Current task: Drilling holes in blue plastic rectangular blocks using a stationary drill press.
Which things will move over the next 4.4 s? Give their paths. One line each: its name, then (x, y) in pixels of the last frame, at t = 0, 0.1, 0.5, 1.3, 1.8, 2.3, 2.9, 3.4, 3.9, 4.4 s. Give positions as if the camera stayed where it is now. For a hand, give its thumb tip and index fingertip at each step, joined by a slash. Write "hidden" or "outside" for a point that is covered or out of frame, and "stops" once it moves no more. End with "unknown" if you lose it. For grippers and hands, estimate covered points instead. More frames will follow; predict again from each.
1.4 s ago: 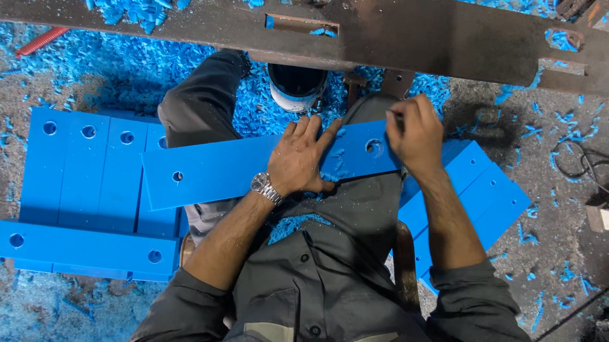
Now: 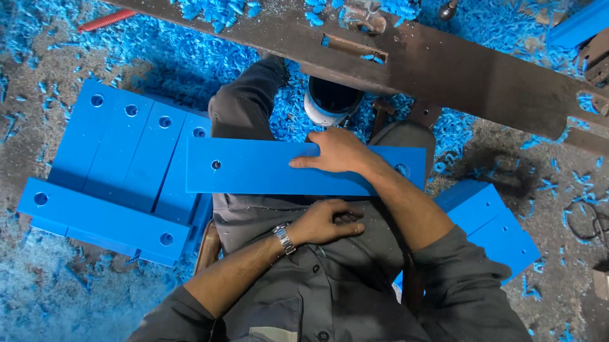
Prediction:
blue plastic block with two holes: (304, 168) (304, 168) (284, 121) (336, 138) (262, 125) (243, 114) (240, 114) (244, 115) (251, 111) (270, 100)
drill press feed handle: (450, 7) (450, 7) (450, 7) (450, 7) (450, 7) (450, 7) (450, 7) (450, 7) outside outside
left hand: (361, 232)/(361, 217) (354, 213)/(351, 203) (332, 175)/(324, 140) (294, 184)/(312, 120) (249, 168)/(244, 112) (255, 146)/(241, 93) (253, 145)/(236, 92) (254, 147)/(244, 94) (258, 147)/(255, 92) (283, 129)/(287, 78)
right hand: (300, 169)/(318, 149) (293, 172)/(313, 148) (313, 156)/(329, 142) (396, 148)/(384, 141) (314, 114)/(305, 114) (344, 101)/(349, 95) (362, 66)/(366, 56) (465, 41)/(476, 15) unknown

